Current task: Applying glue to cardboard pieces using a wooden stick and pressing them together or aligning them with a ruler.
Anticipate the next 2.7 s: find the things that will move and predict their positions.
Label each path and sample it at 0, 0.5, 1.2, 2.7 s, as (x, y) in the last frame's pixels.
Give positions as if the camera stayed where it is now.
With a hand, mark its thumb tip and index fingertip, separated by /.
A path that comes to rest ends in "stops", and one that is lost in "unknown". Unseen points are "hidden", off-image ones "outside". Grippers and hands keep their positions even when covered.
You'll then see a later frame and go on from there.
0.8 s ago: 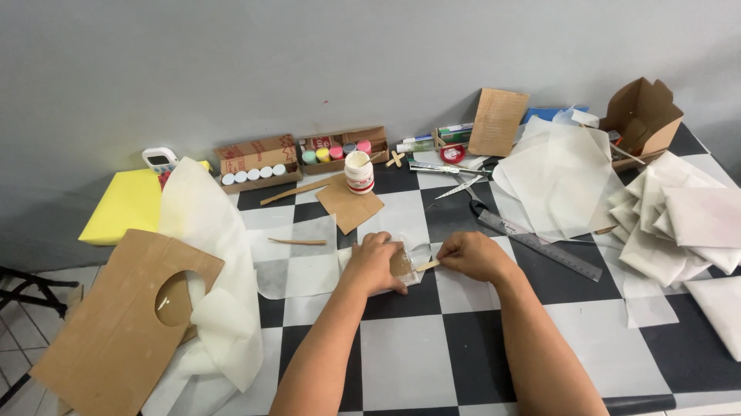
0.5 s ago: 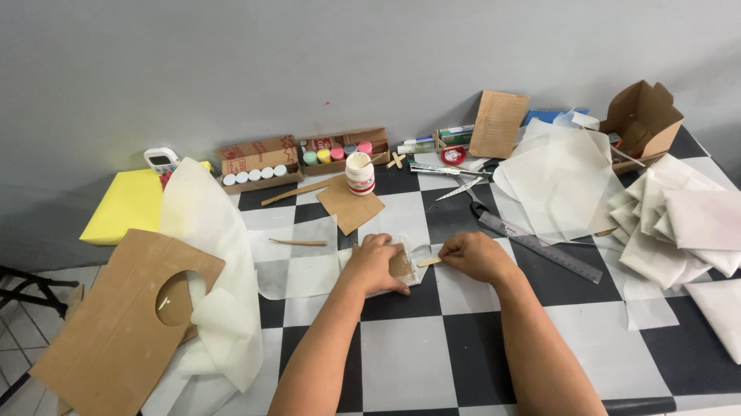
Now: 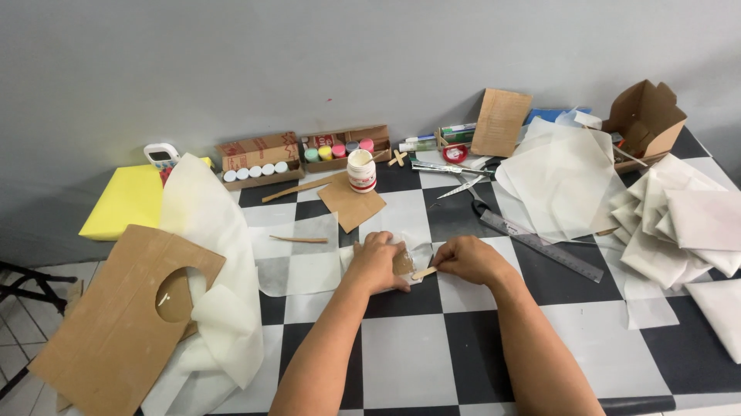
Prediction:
wooden popsicle stick: (428, 272) (434, 266) (443, 237) (468, 230)
clear plastic ruler: (541, 246) (541, 246) (541, 246) (409, 234)
left hand: (410, 290)/(404, 246) (407, 283)/(403, 247) (417, 274)/(402, 242) (428, 260)/(401, 241)
right hand: (440, 270)/(432, 268) (449, 267)/(443, 265) (459, 242)/(450, 231) (425, 239)/(416, 226)

